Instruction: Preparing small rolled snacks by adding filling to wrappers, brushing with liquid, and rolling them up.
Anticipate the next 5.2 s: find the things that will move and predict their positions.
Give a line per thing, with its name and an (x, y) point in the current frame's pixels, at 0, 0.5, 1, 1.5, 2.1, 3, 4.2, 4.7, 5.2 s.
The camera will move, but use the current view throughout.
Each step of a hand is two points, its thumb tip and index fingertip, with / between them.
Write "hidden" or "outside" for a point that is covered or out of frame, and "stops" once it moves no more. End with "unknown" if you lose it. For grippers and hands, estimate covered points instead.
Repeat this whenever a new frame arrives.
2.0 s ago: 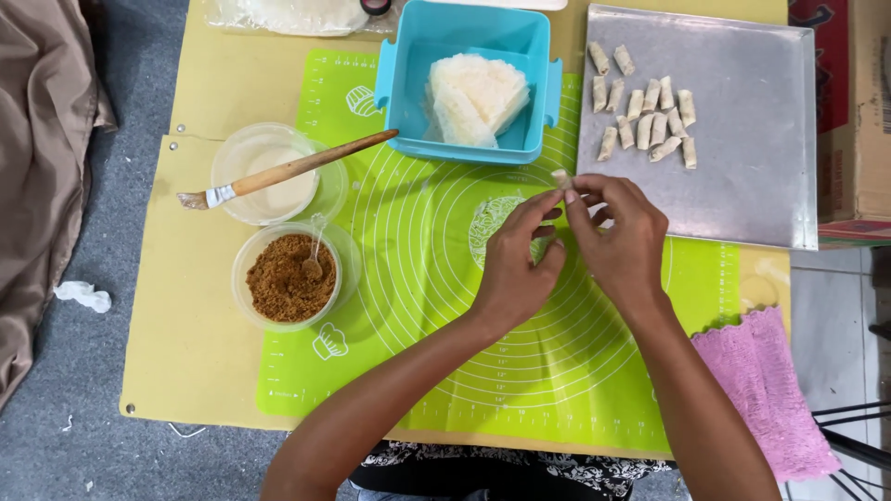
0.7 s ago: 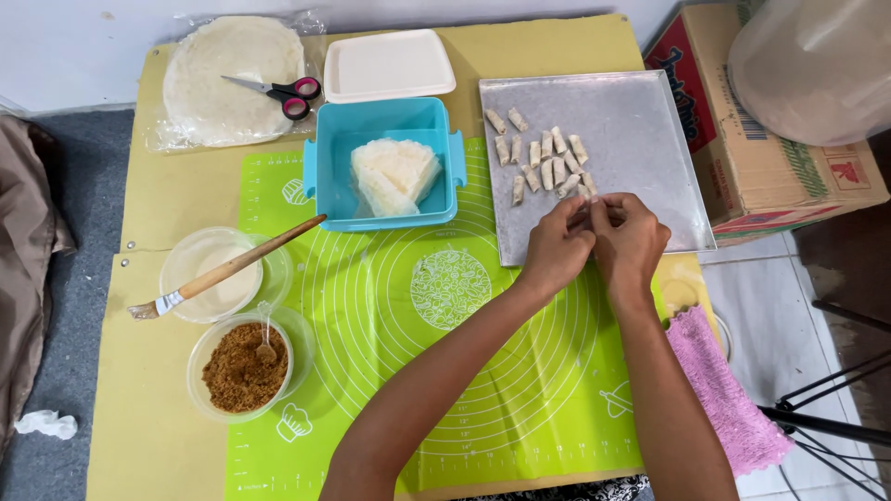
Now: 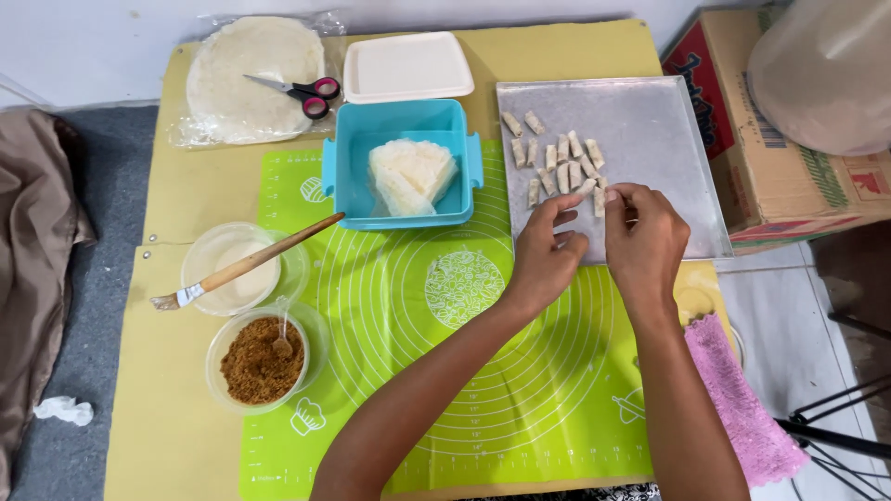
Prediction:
thin triangular pastry wrapper: hidden hidden (415, 177) (443, 165) (486, 287) (477, 288) (486, 285) (471, 295) (475, 291)
left hand: (577, 242)/(579, 198) (374, 201)/(376, 162) (383, 192)/(389, 184) (418, 185)/(391, 142) (461, 291)/(465, 246) (441, 305)/(438, 282) (451, 310)/(446, 295) (425, 312)/(421, 296) (298, 382)/(329, 361)
right hand: (620, 196)/(612, 191) (414, 191)/(418, 170) (411, 195)/(411, 191) (444, 175)/(458, 160) (492, 285)/(509, 263) (478, 310)/(476, 291) (472, 313)/(469, 281) (433, 283)/(428, 275) (264, 328)/(274, 311)

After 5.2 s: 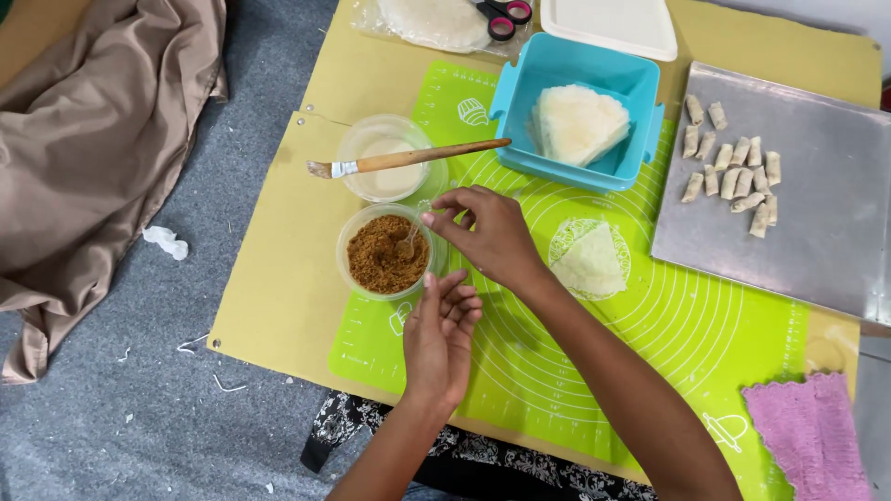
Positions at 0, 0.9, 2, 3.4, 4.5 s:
small clear plastic spoon: (414, 231) (418, 233) (438, 236) (631, 262) (629, 265)
left hand: (431, 282)/(460, 273) (418, 278)/(441, 268) (444, 286)/(448, 272) (581, 281)/(592, 243) (580, 280)/(593, 243)
right hand: (424, 219)/(431, 208) (430, 216)/(434, 221) (464, 214)/(463, 222) (667, 259)/(663, 265) (670, 267)/(667, 268)

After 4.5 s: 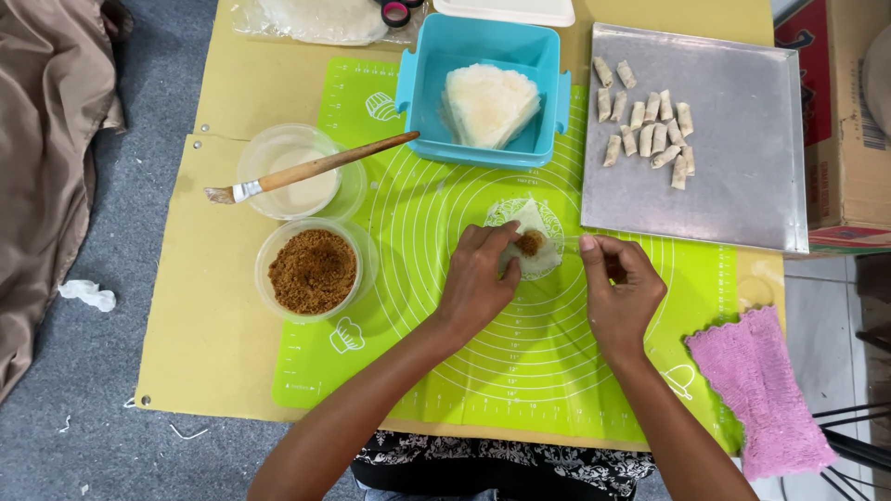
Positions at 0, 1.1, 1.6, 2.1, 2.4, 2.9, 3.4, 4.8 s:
small clear plastic spoon: (554, 242) (555, 240) (568, 220) (433, 225) (353, 244) (341, 258) (334, 252) (334, 252)
wooden-handled brush: (312, 167) (312, 167) (312, 167) (312, 167) (312, 167) (312, 167) (313, 163) (374, 152)
left hand: (513, 264)/(518, 225) (510, 264)/(519, 223) (510, 255)/(509, 220) (399, 271)/(416, 253) (346, 288)/(380, 267) (344, 293)/(374, 272) (413, 276)/(407, 245) (413, 238)/(369, 197)
right hand: (591, 239)/(589, 239) (593, 234)/(592, 239) (609, 212)/(604, 219) (470, 205)/(465, 211) (373, 231)/(371, 234) (355, 235)/(360, 242) (354, 151)/(364, 157) (404, 126)/(400, 131)

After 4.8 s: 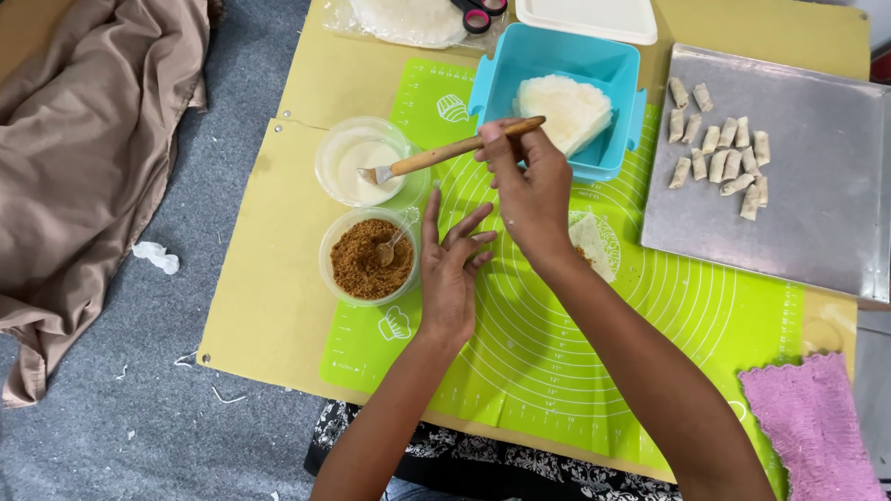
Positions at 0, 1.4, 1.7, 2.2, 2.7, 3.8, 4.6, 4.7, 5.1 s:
wooden-handled brush: (451, 150) (717, 261) (723, 263) (715, 264) (728, 271) (727, 259) (460, 152) (434, 155) (397, 166)
left hand: (478, 236)/(437, 193) (563, 236)/(569, 225) (563, 235)/(569, 229) (563, 237)/(567, 229) (562, 236)/(567, 233) (556, 236)/(560, 234) (509, 246)/(507, 226) (503, 249)/(500, 226) (492, 248)/(480, 220)
right hand: (491, 127)/(483, 132) (791, 270)/(775, 271) (795, 276)/(779, 277) (786, 281)/(769, 275) (801, 290)/(786, 286) (810, 277)/(797, 278) (536, 133)/(518, 136) (504, 136)/(488, 142) (455, 140)/(445, 150)

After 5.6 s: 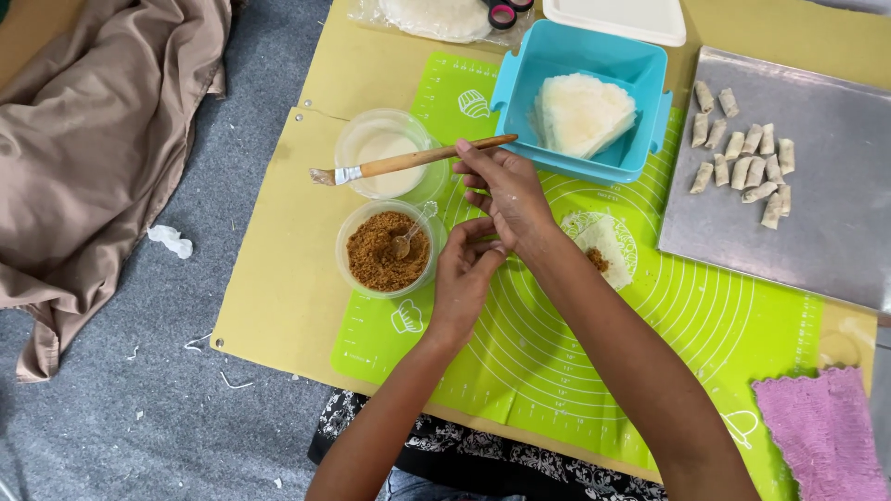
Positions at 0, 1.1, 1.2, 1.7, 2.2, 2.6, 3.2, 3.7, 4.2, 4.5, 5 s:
left hand: (506, 248)/(494, 220) (576, 238)/(584, 234) (574, 237)/(583, 233) (587, 261)/(592, 255) (592, 266)/(594, 268) stops
right hand: (457, 146)/(461, 156) (564, 276)/(576, 273) (568, 272)/(578, 274) (615, 273)/(618, 271) (612, 278)/(615, 279) (641, 277)/(654, 276) (625, 277)/(644, 276) (627, 280)/(638, 274) (615, 268)/(623, 266) (599, 283)/(603, 275) (607, 278)/(605, 267)

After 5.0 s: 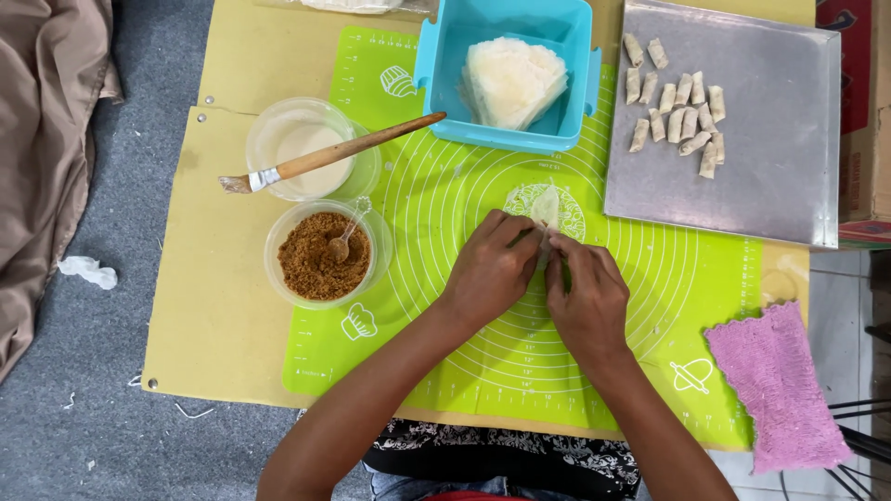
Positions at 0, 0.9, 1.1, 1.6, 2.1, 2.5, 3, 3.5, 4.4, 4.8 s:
right hand: (556, 252)/(552, 241) (564, 253)/(548, 245) (567, 253)/(548, 245) (565, 264)/(553, 250) (554, 244)/(556, 238) (554, 242)/(564, 236) (559, 241)/(557, 237) (559, 230)/(559, 228) (564, 231)/(561, 231) (562, 228)/(564, 215)

